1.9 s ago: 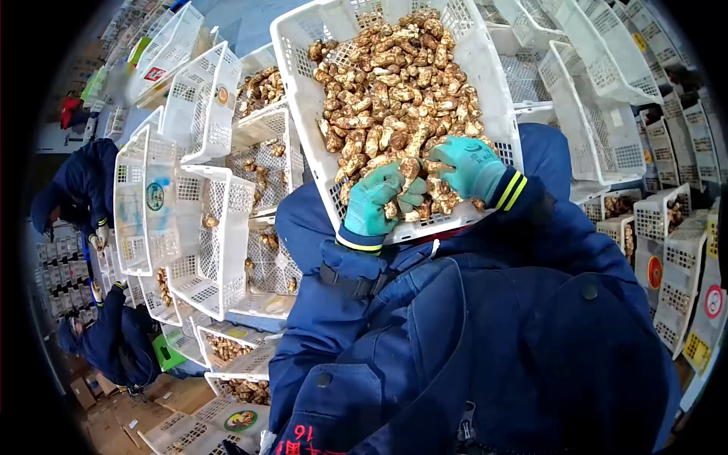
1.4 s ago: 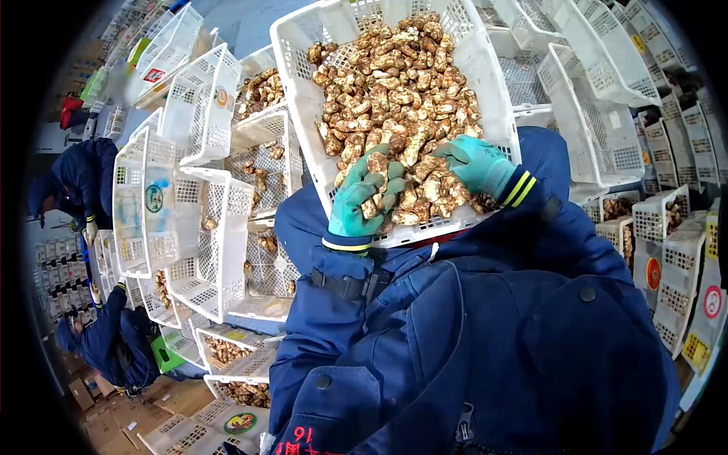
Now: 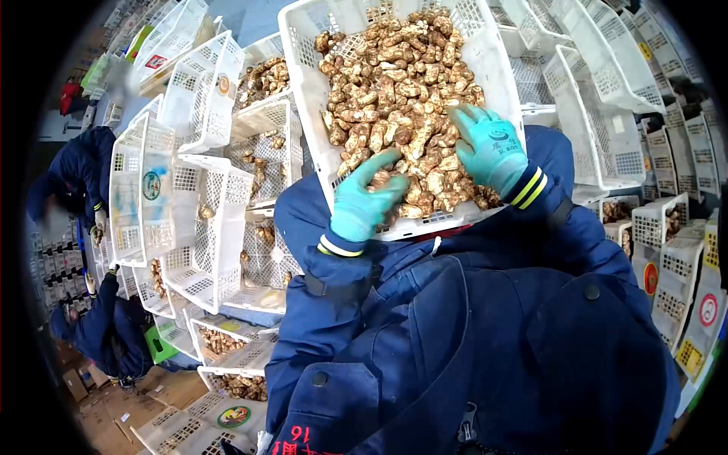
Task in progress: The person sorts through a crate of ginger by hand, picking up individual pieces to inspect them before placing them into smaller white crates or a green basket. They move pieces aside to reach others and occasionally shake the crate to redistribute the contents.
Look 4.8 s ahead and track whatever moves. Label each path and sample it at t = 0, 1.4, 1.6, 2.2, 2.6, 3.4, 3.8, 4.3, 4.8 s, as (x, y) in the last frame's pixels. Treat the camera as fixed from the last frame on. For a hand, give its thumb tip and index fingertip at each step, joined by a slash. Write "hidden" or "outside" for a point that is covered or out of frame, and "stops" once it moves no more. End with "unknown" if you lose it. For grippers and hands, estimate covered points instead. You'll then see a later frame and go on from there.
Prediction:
small pale ginger piece: hidden (365, 205) (377, 198) (366, 189) (419, 173) (585, 264) hidden hidden hidden
slender pale ginger piece: hidden (375, 191) (388, 183) (368, 171) (415, 152) (588, 254) hidden hidden hidden
round-capped ginger piece: hidden (439, 150) (399, 169) (380, 160) (396, 149) (594, 248) hidden hidden hidden
left hand: (405, 183)/(394, 155) (359, 161)/(386, 151) (371, 157)/(402, 141) (339, 147)/(375, 126) (337, 145)/(363, 116) (370, 145)/(377, 128) (396, 148)/(393, 123) (403, 174)/(404, 167) (426, 174)/(447, 186)
right hand: (459, 145)/(451, 122) (449, 151)/(439, 155) (441, 151)/(433, 138) (421, 162)/(407, 139) (416, 122)/(381, 137) (608, 242)/(596, 234) (627, 220)/(614, 204) (474, 152)/(466, 131) (444, 145)/(443, 129)

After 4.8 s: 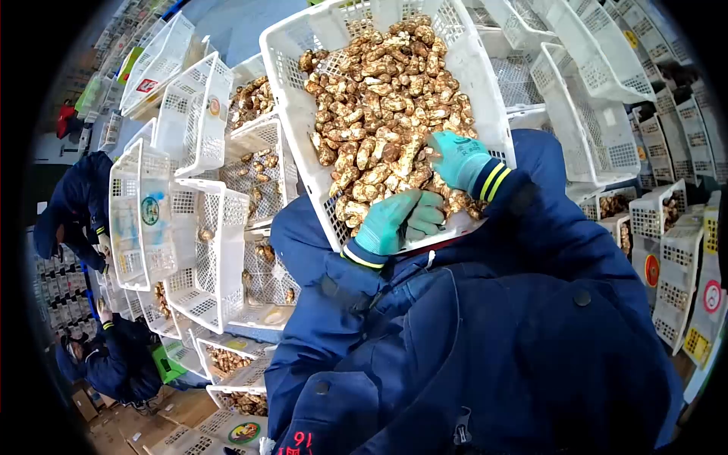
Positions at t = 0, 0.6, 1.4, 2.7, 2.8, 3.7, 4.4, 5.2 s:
tan oblong ginger piece: hidden hidden (410, 171) (200, 207) (177, 225) (196, 244) stops
small slender ginger piece: hidden (393, 213) (369, 215) (223, 229) (215, 230) hidden hidden hidden
left hand: (415, 191)/(437, 200) (395, 194)/(414, 186) (360, 178)/(387, 181) (207, 211)/(230, 191) (187, 217)/(215, 193) (402, 202)/(397, 179) (388, 198)/(388, 201) (372, 198)/(388, 197)
right hand: (432, 158)/(431, 142) (418, 150)/(410, 133) (424, 192)/(421, 167) (441, 134)/(427, 119) (440, 134)/(428, 120) (401, 159)/(377, 160) (411, 180)/(390, 172) (358, 123)/(353, 110)

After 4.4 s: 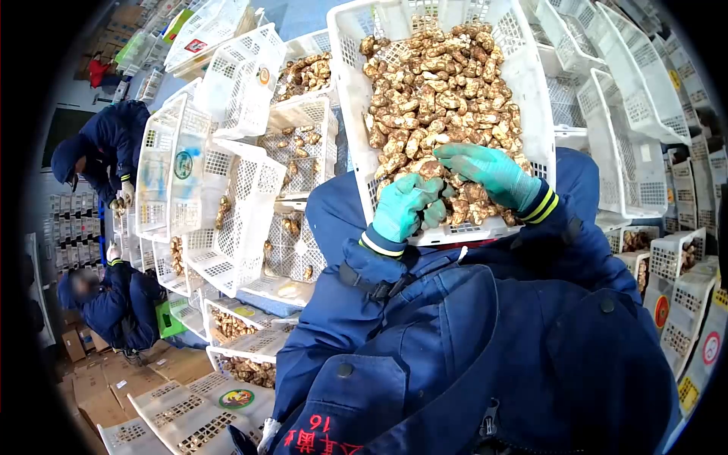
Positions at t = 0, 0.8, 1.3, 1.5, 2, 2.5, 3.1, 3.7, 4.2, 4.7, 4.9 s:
brown-capped ginger piece: (430, 169) (417, 167) (409, 172) (372, 124) hidden hidden hidden hidden hidden hidden hidden
small slender ginger piece: hidden hidden hidden hidden (384, 176) (397, 173) (415, 170) (420, 174) (417, 177) (397, 176) (398, 175)
stubby ginger piece: hidden hidden (469, 145) (480, 154) (477, 151) (438, 168) (432, 160) (613, 203) hidden hidden hidden
left hand: (434, 188)/(434, 190) (419, 185)/(434, 187) (419, 185)/(432, 188) (366, 134)/(392, 142) (375, 163)/(389, 134) (427, 170)/(433, 147) (419, 163)/(415, 132) (405, 155)/(415, 134) (435, 177)/(448, 167) (410, 175)/(428, 163) (412, 176)/(429, 163)
right hand: (458, 175)/(441, 164) (413, 113)/(408, 99) (476, 156)/(469, 142) (490, 171)/(480, 167) (484, 182)/(474, 171) (446, 177)/(439, 155) (431, 169)/(430, 153) (613, 204)/(611, 190) (522, 144)/(515, 126) (477, 149)/(469, 139) (435, 141)/(437, 119)

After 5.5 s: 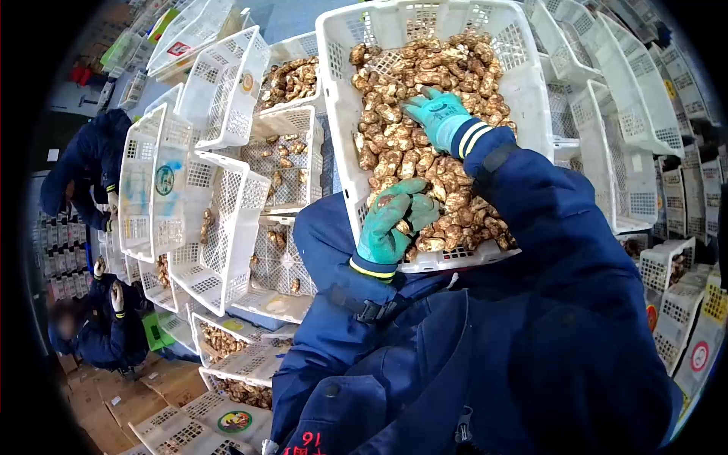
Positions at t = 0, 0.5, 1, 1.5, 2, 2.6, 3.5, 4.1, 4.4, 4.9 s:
small slender ginger piece: (383, 202) (394, 214) (396, 222) (399, 222) (400, 225) (376, 217) (385, 222) (310, 216) (401, 191) hidden
mottled ginger piece: hidden (419, 159) (404, 214) (408, 217) (410, 220) (403, 207) (399, 211) hidden hidden hidden
left hand: (397, 199)/(417, 183) (376, 189)/(394, 158) (389, 194)/(409, 184) (390, 193)/(414, 189) (394, 196)/(419, 193) (359, 187)/(400, 162) (377, 193)/(397, 168) (289, 199)/(295, 175) (412, 210)/(399, 172) (453, 232)/(463, 233)
right hand: (432, 131)/(405, 104) (422, 160)/(419, 144) (446, 151)/(440, 128) (484, 123)/(477, 117) (441, 134)/(423, 111) (437, 200)/(434, 174) (467, 169)/(447, 160) (500, 168)/(486, 155) (512, 187)/(493, 182) (462, 219)/(471, 202)

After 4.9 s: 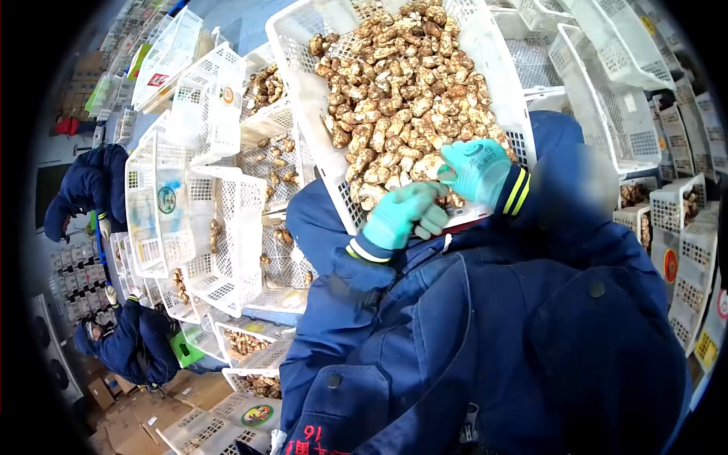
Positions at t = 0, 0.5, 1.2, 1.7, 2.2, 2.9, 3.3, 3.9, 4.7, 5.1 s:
curved whitish ginger piece: hidden (415, 173) (399, 192) (386, 201) (371, 186) (351, 167) (375, 165) (360, 173) hidden hidden
short brown ginger piece: hidden hidden (403, 146) (392, 174) (396, 164) (442, 139) (609, 195) hidden hidden hidden
left hand: (428, 188)/(442, 189) (402, 173)/(418, 156) (383, 160)/(411, 149) (374, 160)/(408, 162) (411, 164)/(388, 134) (323, 154)/(355, 141) (362, 162)/(374, 143) (339, 167)/(361, 148) (370, 162)/(394, 153) (411, 171)/(435, 157)
right hand: (441, 177)/(448, 158) (431, 142)/(428, 127) (411, 136)/(402, 124) (419, 106)/(425, 100) (405, 151)/(394, 163) (435, 104)/(404, 121) (614, 174)/(603, 167) (606, 130)/(598, 117) (490, 154)/(491, 143) (471, 147)/(455, 147)

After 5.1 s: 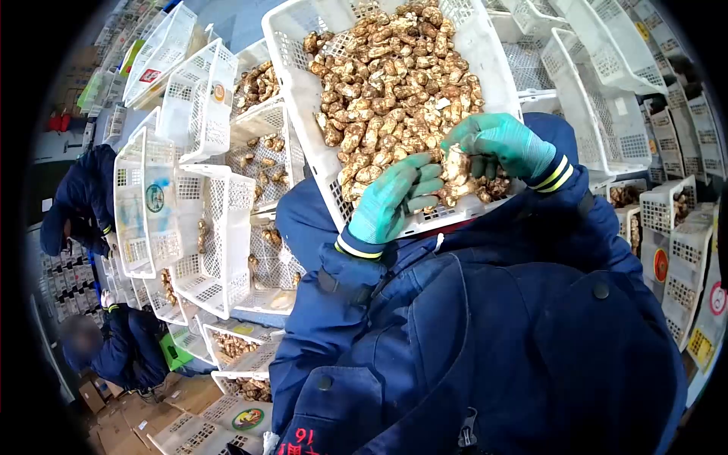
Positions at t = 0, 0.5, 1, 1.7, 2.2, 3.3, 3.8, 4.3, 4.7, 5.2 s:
thick pale ginger piece: (456, 166) (398, 174) hidden hidden hidden hidden hidden hidden hidden hidden
large knobby ginger piece: hidden hidden hidden (417, 172) (417, 165) (410, 159) (402, 169) (316, 157) (230, 228) (227, 222)
left hand: (406, 169)/(429, 156) (382, 162)/(412, 163) (307, 158)/(345, 143) (372, 164)/(379, 147) (374, 163)/(403, 164) (385, 170)/(405, 161) (359, 165)/(382, 164) (307, 171)/(322, 162) (213, 237)/(237, 230) (228, 236)/(222, 227)
right hand: (467, 146)/(450, 146) (454, 155)/(440, 149) (433, 171)/(432, 148) (421, 176)/(423, 162) (433, 170)/(408, 141) (427, 150)/(401, 135) (415, 150)/(395, 130) (437, 130)/(423, 115) (433, 156)/(423, 155) (430, 154)/(421, 153)

